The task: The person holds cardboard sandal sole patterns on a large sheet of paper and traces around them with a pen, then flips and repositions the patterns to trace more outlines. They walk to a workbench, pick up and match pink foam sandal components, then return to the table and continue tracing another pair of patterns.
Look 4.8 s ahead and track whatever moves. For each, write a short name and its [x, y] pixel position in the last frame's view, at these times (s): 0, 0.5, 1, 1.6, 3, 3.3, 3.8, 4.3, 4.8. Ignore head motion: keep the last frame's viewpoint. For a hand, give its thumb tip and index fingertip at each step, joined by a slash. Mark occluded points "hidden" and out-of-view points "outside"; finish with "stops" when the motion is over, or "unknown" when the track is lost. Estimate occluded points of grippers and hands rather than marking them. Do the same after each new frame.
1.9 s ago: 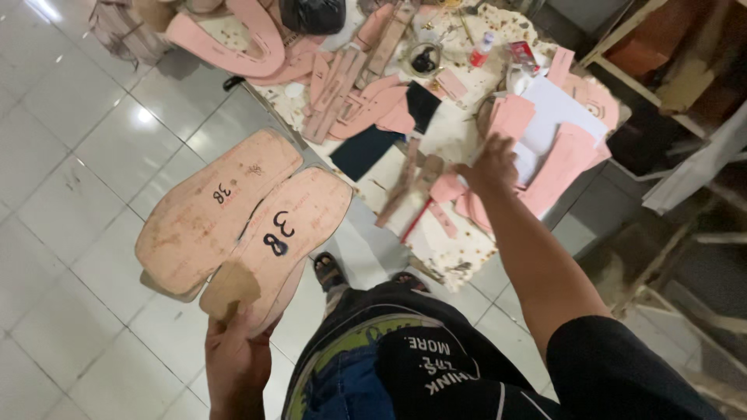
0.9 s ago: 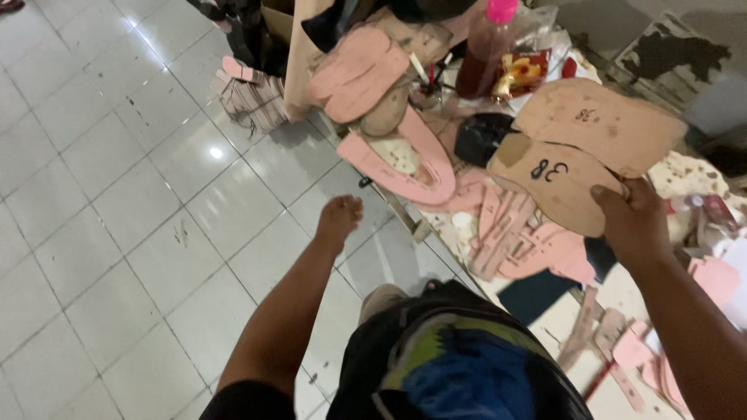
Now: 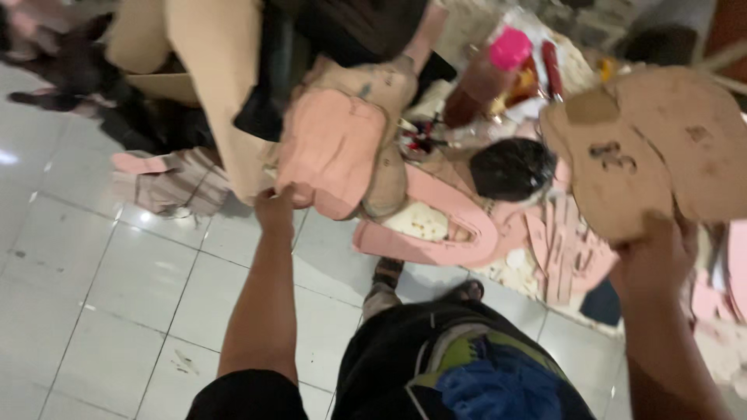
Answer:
tan cardboard sole patterns marked 38: [648, 152] [523, 224] [467, 230] [428, 239] stops
stack of pink sole cutouts with red print: [331, 152] [331, 150] [332, 153] [354, 147] [496, 167] [499, 162] [498, 169] [468, 163] [455, 103]
gray-edged sole pattern marked 40: [388, 187] [388, 187] [388, 187] [388, 187] [388, 187] [388, 187] [368, 185] [352, 157] [334, 181]
pink sole pattern marked 38 39: hidden hidden hidden hidden [294, 135] [294, 135] [294, 135] [274, 129] [265, 151]
bunch of worn tan sole patterns: [368, 84] [368, 84] [368, 84] hidden [362, 86] [362, 92] [359, 98] stops
left hand: [297, 180]/[286, 183] [291, 172]/[288, 174] [284, 175]/[286, 173] [312, 205]/[316, 193] [305, 56]/[295, 70] [305, 71]/[315, 75] [342, 157]/[320, 160] [298, 162]/[300, 154] [287, 180]/[279, 186]
right hand: [650, 217]/[669, 196] [539, 287]/[540, 273] [506, 253]/[521, 237] [412, 205]/[412, 177] [501, 198]/[504, 188] [504, 194]/[506, 185] [502, 205]/[504, 196] [480, 201]/[479, 183] [477, 113]/[474, 97]

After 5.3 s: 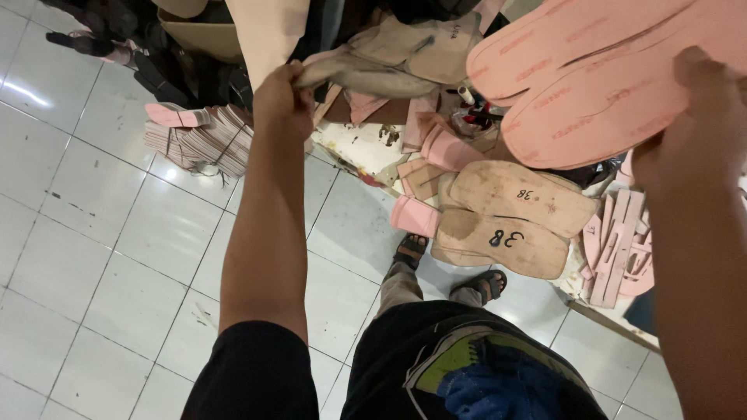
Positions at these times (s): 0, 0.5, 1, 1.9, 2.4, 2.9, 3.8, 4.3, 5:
stack of pink sole cutouts with red print: [607, 70] [610, 84] [481, 196] [635, 270] [597, 244] [620, 250] stops
gray-edged sole pattern marked 40: [368, 77] [379, 112] [387, 179] [463, 218] [561, 234] [561, 240] [570, 262] stops
pink sole pattern marked 38 39: [335, 90] [334, 76] [352, 130] [480, 159] [631, 148] [621, 146] [600, 187] stops
notebook with pink U-shaped patterns: hidden hidden hidden outside outside outside outside outside [716, 299]
left hand: [295, 65]/[297, 65] [311, 90]/[311, 97] [362, 192]/[359, 180] [424, 272]/[427, 231] [518, 273]/[530, 246] [534, 261]/[537, 246] [695, 294]/[684, 263] [731, 323]/[704, 302] [683, 319]/[656, 298]
right hand: [682, 59]/[694, 37] [657, 106]/[672, 101] [513, 200]/[507, 191] [683, 285]/[672, 278] [619, 263]/[640, 263] [685, 274]/[702, 271] outside outside outside

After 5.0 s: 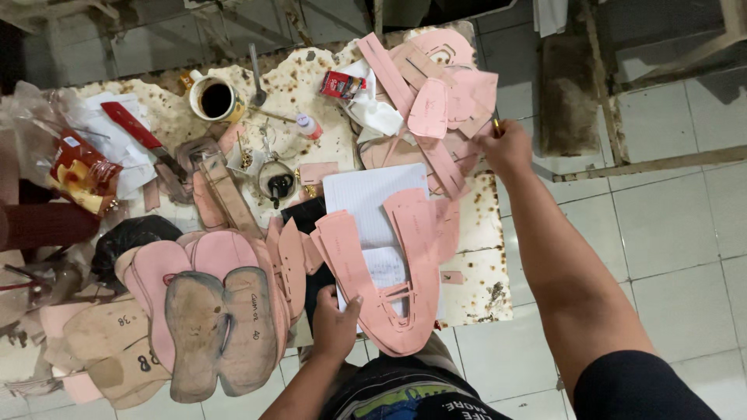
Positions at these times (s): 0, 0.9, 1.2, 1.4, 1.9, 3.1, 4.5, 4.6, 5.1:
notebook with pink U-shaped patterns: [379, 257] [376, 259] [378, 257] [378, 257] [375, 251] [377, 247] [394, 267] stops
bunch of pink strap patterns: [438, 105] [432, 141] [431, 133] [428, 132] [406, 120] [391, 121] [372, 136] stops
gray-edged sole pattern: hidden [439, 87] [439, 87] [439, 87] [439, 87] [439, 87] [425, 120] [425, 120] [416, 122]
left hand: [358, 298]/[340, 288] [355, 299]/[332, 289] [354, 300]/[332, 290] [353, 302]/[326, 290] [359, 301]/[334, 281] [360, 296]/[326, 274] [381, 164]/[378, 168] [381, 167]/[379, 179] [384, 163]/[380, 175]
right hand: [476, 137]/[489, 136] [448, 202]/[457, 214] [457, 193]/[456, 199] [461, 193]/[455, 193] [440, 177]/[447, 156] [467, 157]/[465, 156] [457, 139]/[492, 111] [455, 143]/[485, 114] [442, 164]/[451, 154]

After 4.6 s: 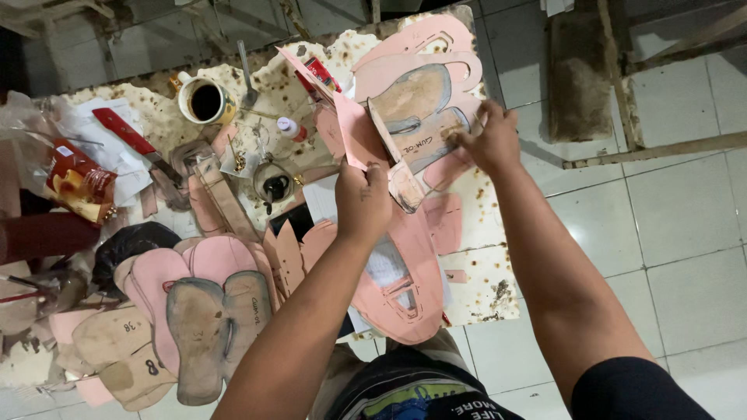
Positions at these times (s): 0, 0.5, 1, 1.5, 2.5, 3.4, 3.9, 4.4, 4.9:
gray-edged sole pattern marked 40: [217, 335] [217, 335] [217, 335] [217, 335] [217, 335] [217, 335] [217, 335] [226, 337] [251, 325]
notebook with pink U-shaped patterns: [391, 268] [391, 268] [391, 268] [364, 266] [403, 250] [462, 256] [422, 246] stops
bunch of pink strap patterns: [364, 134] [363, 135] [377, 110] [367, 126] stops
gray-edged sole pattern: [423, 114] [410, 120] [447, 137] [435, 130] hidden hidden hidden hidden hidden
left hand: [376, 167]/[375, 179] [379, 163]/[376, 175] [430, 183]/[409, 157] [353, 328]/[340, 349] [383, 297]/[381, 277] [422, 330]/[416, 268] [279, 335]/[252, 318] [205, 358]/[166, 343] [204, 347]/[208, 332]
right hand: [456, 137]/[487, 104] [440, 162]/[449, 151] [470, 142]/[471, 130] [430, 253]/[449, 243] [443, 263]/[479, 242] [503, 261]/[502, 255] [462, 246]/[491, 234] [290, 327]/[300, 316] [302, 331]/[308, 323]

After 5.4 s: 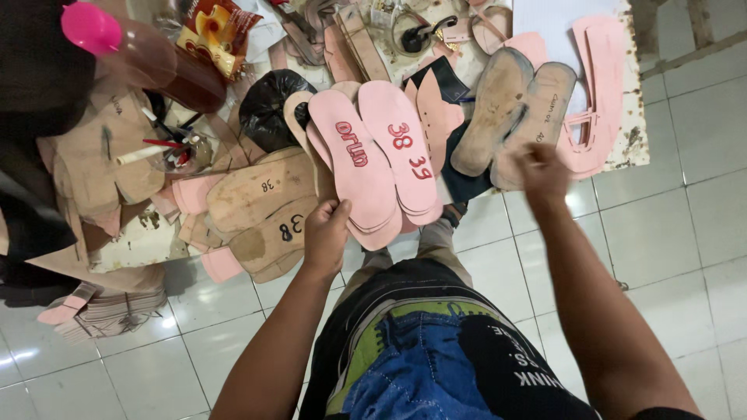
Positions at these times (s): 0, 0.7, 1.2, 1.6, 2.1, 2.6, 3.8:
gray-edged sole pattern marked 40: [516, 117] [517, 57] [517, 57] hidden hidden hidden hidden
pink sole pattern marked 38 39: [376, 154] [510, 120] [539, 111] [539, 111] hidden hidden hidden
pink sole pattern marked 37/36: [391, 222] [400, 159] [451, 123] [524, 109] [524, 109] hidden hidden
pink sole pattern marked 40: [376, 239] [396, 235] [383, 169] [428, 169] [521, 118] [575, 101] hidden
sole pattern pair with heel holes: [306, 134] [325, 144] [326, 142] [335, 144] [346, 157] [471, 151] outside
left hand: [346, 204]/[352, 209] [366, 201]/[367, 186] [372, 188]/[375, 186] [389, 192]/[394, 195] [330, 191]/[317, 178] [431, 211]/[435, 199] outside
right hand: [510, 151]/[525, 143] [539, 155]/[544, 154] [483, 166]/[486, 167] [515, 167]/[522, 154] [535, 145]/[558, 133] [568, 186]/[544, 176] outside

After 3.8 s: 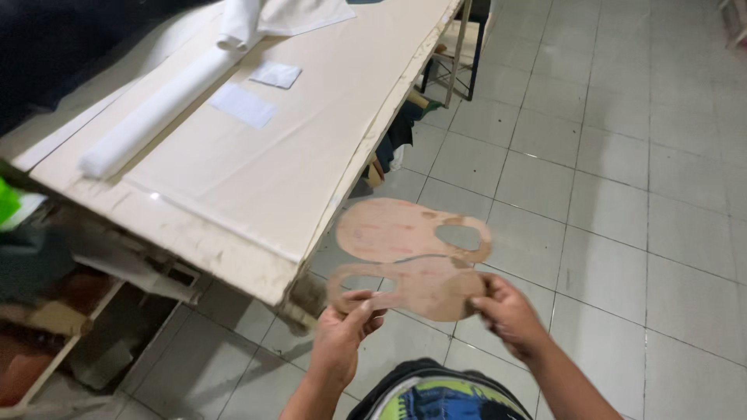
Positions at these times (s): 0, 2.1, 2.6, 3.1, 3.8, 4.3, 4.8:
sole pattern pair with heel holes: [411, 259] outside outside outside [398, 22] stops
right hand: [473, 300]/[468, 280] outside outside outside [425, 22]/[421, 30] [406, 2]/[403, 2] outside

